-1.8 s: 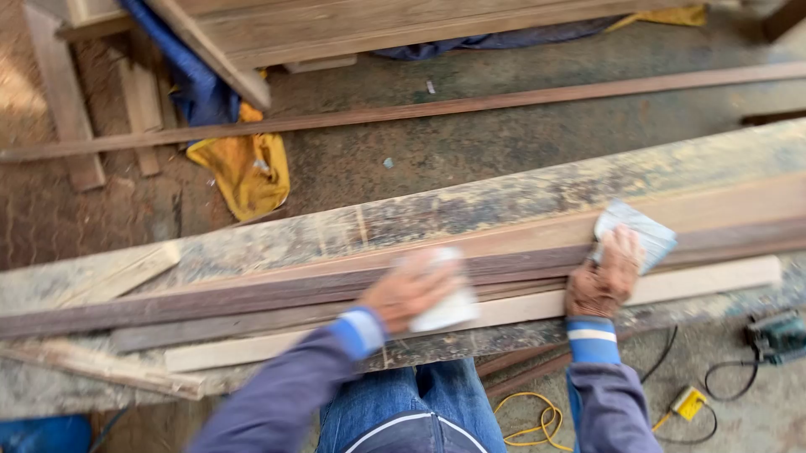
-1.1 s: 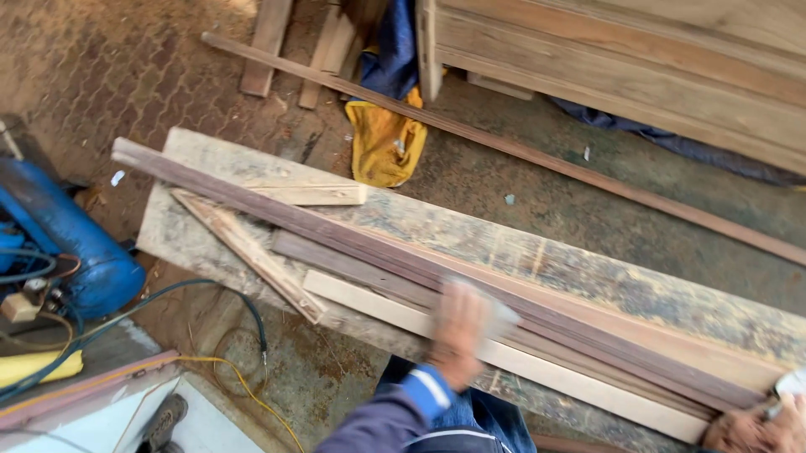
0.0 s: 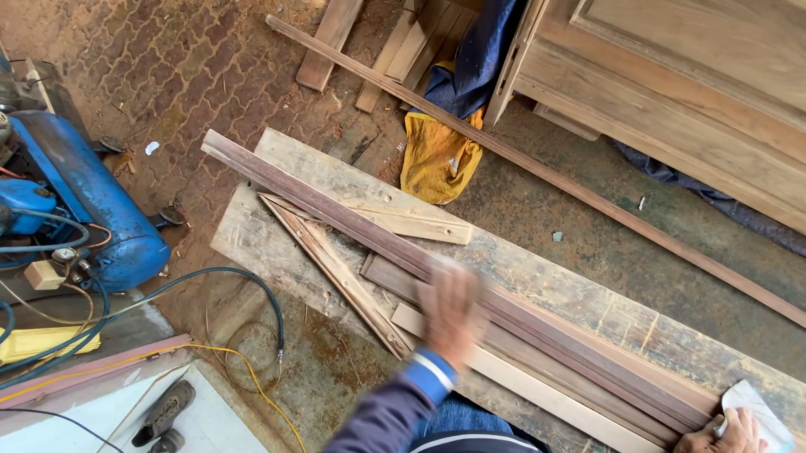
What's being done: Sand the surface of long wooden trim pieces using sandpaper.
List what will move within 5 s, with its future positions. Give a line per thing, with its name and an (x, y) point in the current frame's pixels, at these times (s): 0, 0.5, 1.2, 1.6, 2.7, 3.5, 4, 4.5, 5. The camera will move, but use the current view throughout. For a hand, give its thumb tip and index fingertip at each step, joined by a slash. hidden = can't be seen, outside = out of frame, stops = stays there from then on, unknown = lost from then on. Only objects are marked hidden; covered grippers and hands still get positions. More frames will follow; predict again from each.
folded white sandpaper: (453, 287) (372, 227) (537, 329) (444, 264) outside outside outside outside outside
blue-edged folded sandpaper: (756, 414) (748, 416) (766, 422) (758, 423) outside outside outside outside outside
left hand: (481, 312)/(462, 270) (396, 243)/(392, 208) (499, 334)/(508, 294) (446, 294)/(455, 257) outside (720, 439)/outside outside outside (722, 449)/outside
right hand: (715, 425)/(730, 413) (712, 418)/(723, 414) (724, 423)/(727, 412) (716, 424)/(730, 405) outside outside outside outside outside

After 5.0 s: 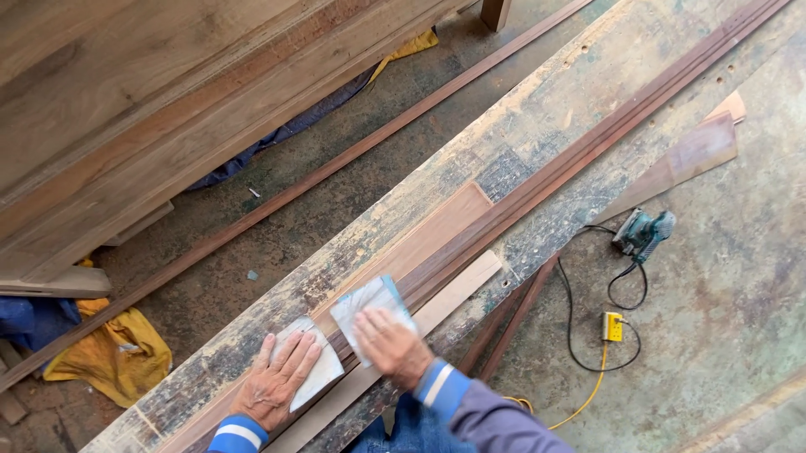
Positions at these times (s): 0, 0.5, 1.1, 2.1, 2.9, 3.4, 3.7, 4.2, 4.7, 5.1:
folded white sandpaper: (309, 361) (305, 368) (187, 445) hidden hidden (194, 425) (187, 447) outside outside outside
blue-edged folded sandpaper: (374, 317) (356, 332) (305, 359) (396, 291) (372, 335) (310, 379) (447, 275) (407, 305) (358, 327) (241, 406)
left hand: (296, 382)/(320, 343) (287, 400)/(314, 353) outside/(195, 436) unknown
right hand: (371, 317)/(367, 307) (354, 337)/(348, 325) (310, 364)/(299, 357) (392, 309)/(382, 301) (357, 356)/(356, 345) (308, 391)/(307, 378) (435, 289)/(435, 308) (382, 323)/(384, 315) (337, 348)/(334, 334) (251, 423)/(222, 426)

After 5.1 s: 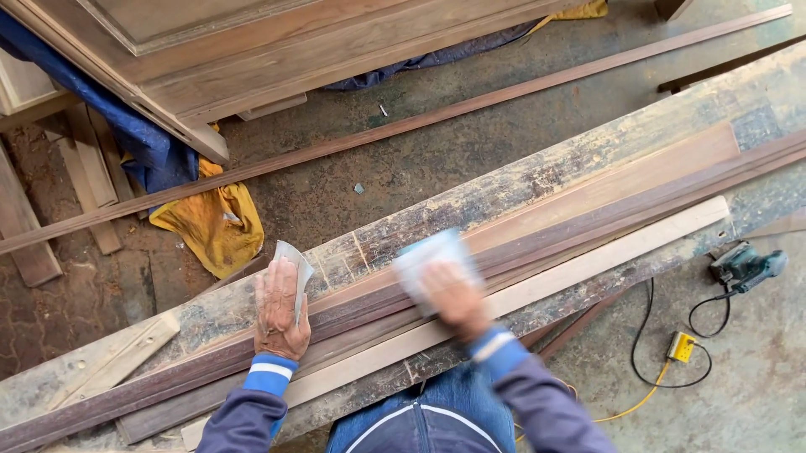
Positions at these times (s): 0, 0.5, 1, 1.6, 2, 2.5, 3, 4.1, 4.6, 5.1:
folded white sandpaper: (292, 274) (272, 273) (278, 271) (455, 250) (462, 234) (426, 241) (471, 240) (462, 241) (467, 238) (468, 240)
blue-edged folded sandpaper: (436, 268) (360, 315) (387, 320) (516, 265) (694, 188) (659, 191) (616, 209) (720, 198) (746, 188) (731, 191)
left hand: (302, 294)/(292, 261) (288, 288)/(270, 258) (295, 288)/(280, 257) (432, 276)/(460, 235) (458, 255)/(470, 223) (426, 247)/(433, 235) (466, 263)/(479, 227) (455, 263)/(472, 227) (460, 258)/(477, 224) (460, 261)/(479, 224)
right hand: (435, 288)/(421, 278) (369, 344)/(351, 328) (388, 346)/(378, 325) (502, 288)/(498, 271) (670, 195)/(670, 188) (638, 187)/(642, 197) (598, 223)/(610, 207) (673, 212)/(687, 198) (706, 200)/(700, 212) (698, 194)/(706, 188)

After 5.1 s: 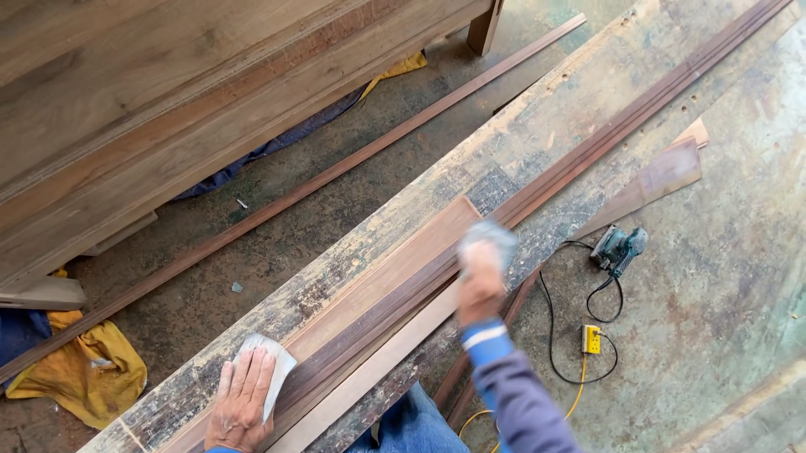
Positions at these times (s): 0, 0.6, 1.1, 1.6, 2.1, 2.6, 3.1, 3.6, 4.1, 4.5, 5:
folded white sandpaper: (266, 371) (266, 370) (267, 370) (266, 370) (269, 369) (271, 371) (269, 368) (271, 369) (268, 364) (161, 439) (153, 444)
blue-edged folded sandpaper: (487, 248) (380, 308) (362, 330) (356, 330) (430, 275) (476, 239) (493, 243) (457, 284) (391, 327) (426, 312) (417, 302)
left hand: (266, 393)/(270, 352) (266, 398)/(270, 354) (266, 398)/(271, 353) (264, 398)/(269, 351) (268, 401)/(274, 350) (269, 404)/(275, 351) (268, 412)/(275, 350) (267, 400)/(273, 351) (270, 393)/(271, 353) outside/(173, 423) outside/(159, 430)
right hand: (463, 258)/(469, 249) (372, 321)/(372, 310) (354, 339)/(358, 326) (345, 352)/(341, 342) (427, 298)/(414, 272) (448, 269)/(440, 256) (470, 263)/(473, 249) (438, 298)/(443, 280) (375, 343)/(372, 324) (401, 322)/(403, 312) (382, 320)/(385, 328)

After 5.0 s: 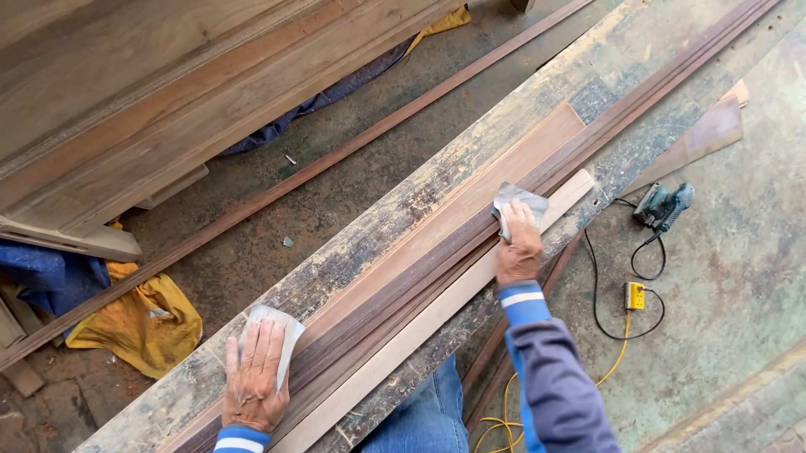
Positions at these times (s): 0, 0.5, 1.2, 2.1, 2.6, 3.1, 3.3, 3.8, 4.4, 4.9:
folded white sandpaper: (272, 340) (302, 357) (524, 201) (393, 311) (453, 262) (520, 204) (384, 318) (484, 232) (369, 325) (285, 398)
blue-edged folded sandpaper: (519, 209) (553, 185) (583, 148) (586, 142) (584, 144) (581, 142) (582, 139) (522, 175) (463, 218) (462, 221)
left hand: (281, 365)/(278, 326) (299, 383)/(298, 339) (518, 222)/(540, 187) (386, 325)/(417, 287) (448, 282)/(466, 243) (512, 223)/(532, 188) (370, 336)/(392, 303) (481, 251)/(493, 219) (368, 350)/(380, 312) (301, 409)/(297, 380)
right hand: (482, 229)/(483, 238) (540, 200)/(540, 206) (577, 171)/(569, 145) (580, 163)/(571, 140) (583, 170)/(569, 145) (580, 171)/(564, 146) (580, 158)/(569, 146) (518, 199)/(504, 183) (463, 248)/(441, 225) (460, 239)/(445, 224)

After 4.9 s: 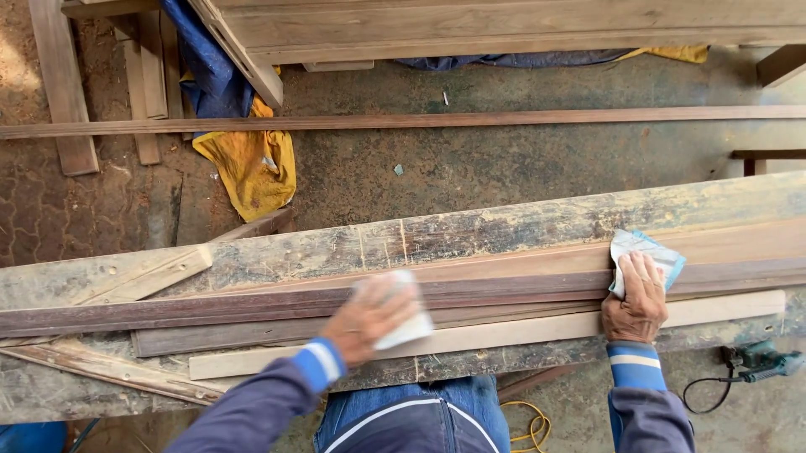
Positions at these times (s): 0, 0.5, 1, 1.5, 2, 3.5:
folded white sandpaper: (395, 310) (338, 323) (370, 308) (348, 301) (343, 299) (348, 304)
blue-edged folded sandpaper: (646, 262) (648, 255) (681, 262) (649, 270) (678, 290) (587, 255)
left hand: (400, 327)/(416, 303) (340, 339)/(354, 313) (353, 319)/(392, 302) (344, 335)/(364, 307) (341, 327)/(358, 304) (343, 336)/(365, 308)
right hand: (628, 276)/(625, 254) (628, 273)/(625, 254) (664, 288)/(662, 253) (626, 275)/(624, 268) (653, 286)/(666, 276) (586, 291)/(580, 259)

